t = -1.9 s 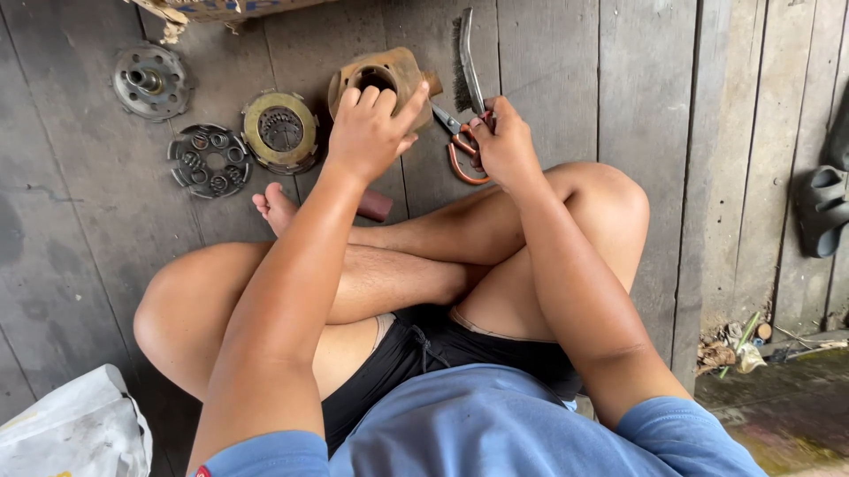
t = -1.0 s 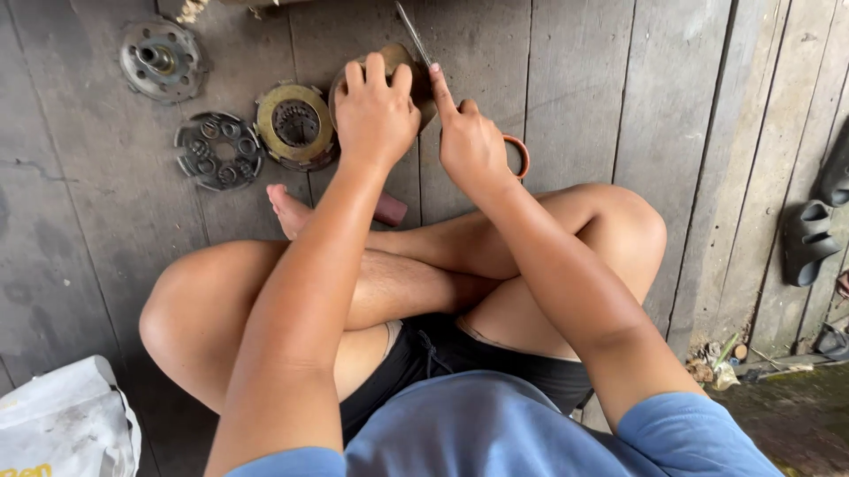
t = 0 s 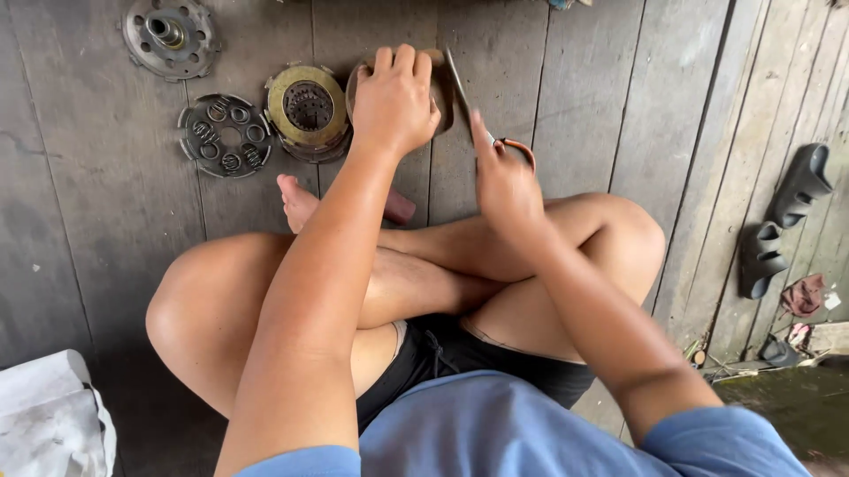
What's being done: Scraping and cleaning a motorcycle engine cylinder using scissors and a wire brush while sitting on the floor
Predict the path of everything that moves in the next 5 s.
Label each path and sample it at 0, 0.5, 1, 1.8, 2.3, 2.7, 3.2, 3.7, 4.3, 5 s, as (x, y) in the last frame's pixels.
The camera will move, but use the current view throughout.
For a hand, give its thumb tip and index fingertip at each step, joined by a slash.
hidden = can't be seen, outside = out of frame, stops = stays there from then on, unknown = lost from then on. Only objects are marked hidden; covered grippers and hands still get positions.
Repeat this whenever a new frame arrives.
wire brush with red handle: (470, 114) (476, 134) (469, 103) (481, 124) (482, 119) (485, 132) (481, 126) (486, 111) (482, 115) (480, 64)
right hand: (484, 158)/(476, 107) (486, 180)/(480, 126) (478, 154)/(480, 102) (491, 164)/(487, 113) (494, 170)/(488, 120) (496, 171)/(493, 123) (489, 172)/(488, 124) (502, 150)/(493, 101) (491, 168)/(492, 114) (496, 126)/(490, 66)

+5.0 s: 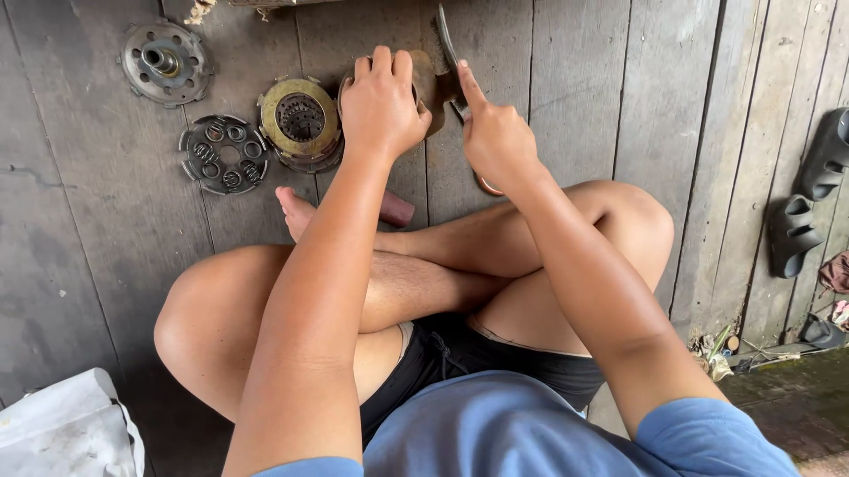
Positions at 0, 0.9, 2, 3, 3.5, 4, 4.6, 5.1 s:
rusty engine cylinder: (394, 101) (392, 102) (391, 105) (396, 109) (397, 110) (395, 106) (397, 115) (410, 137)
wire brush with red handle: (458, 69) (443, 69) (439, 73) (442, 66) (484, 95) (492, 114) (478, 113) (476, 130)
left hand: (409, 106)/(396, 70) (414, 101)/(400, 74) (415, 100)/(398, 71) (428, 97)/(405, 70) (419, 106)/(404, 72) (402, 102)/(377, 50) (392, 102)/(379, 60) (400, 136)/(395, 90)
right hand: (480, 128)/(469, 71) (477, 93)/(457, 43) (473, 73)/(474, 95) (479, 86)/(462, 87) (505, 138)/(494, 86) (492, 139)/(488, 134) (467, 140)/(473, 118) (471, 146)/(472, 134)

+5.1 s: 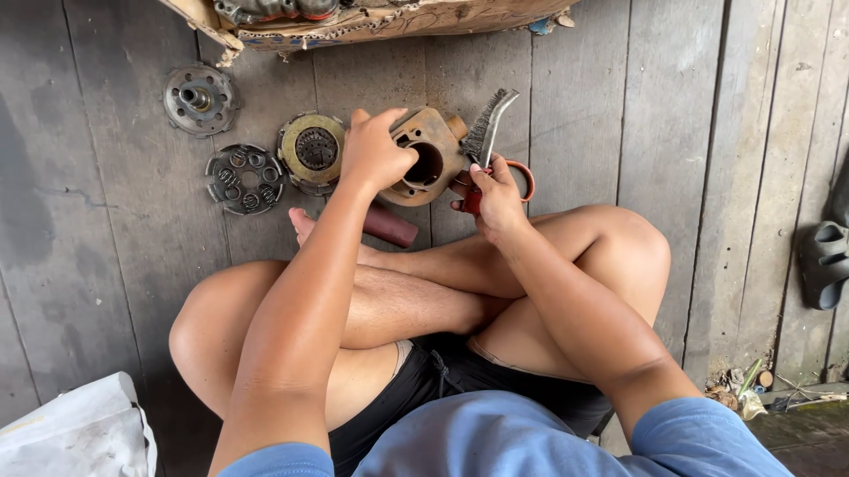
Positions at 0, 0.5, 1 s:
rusty engine cylinder: (418, 156) (415, 134) (411, 131)
left hand: (407, 155)/(406, 115) (416, 163)/(417, 102) (426, 165)/(422, 106)
right hand: (478, 165)/(480, 153) (457, 154)/(465, 135) (485, 184)/(496, 133)

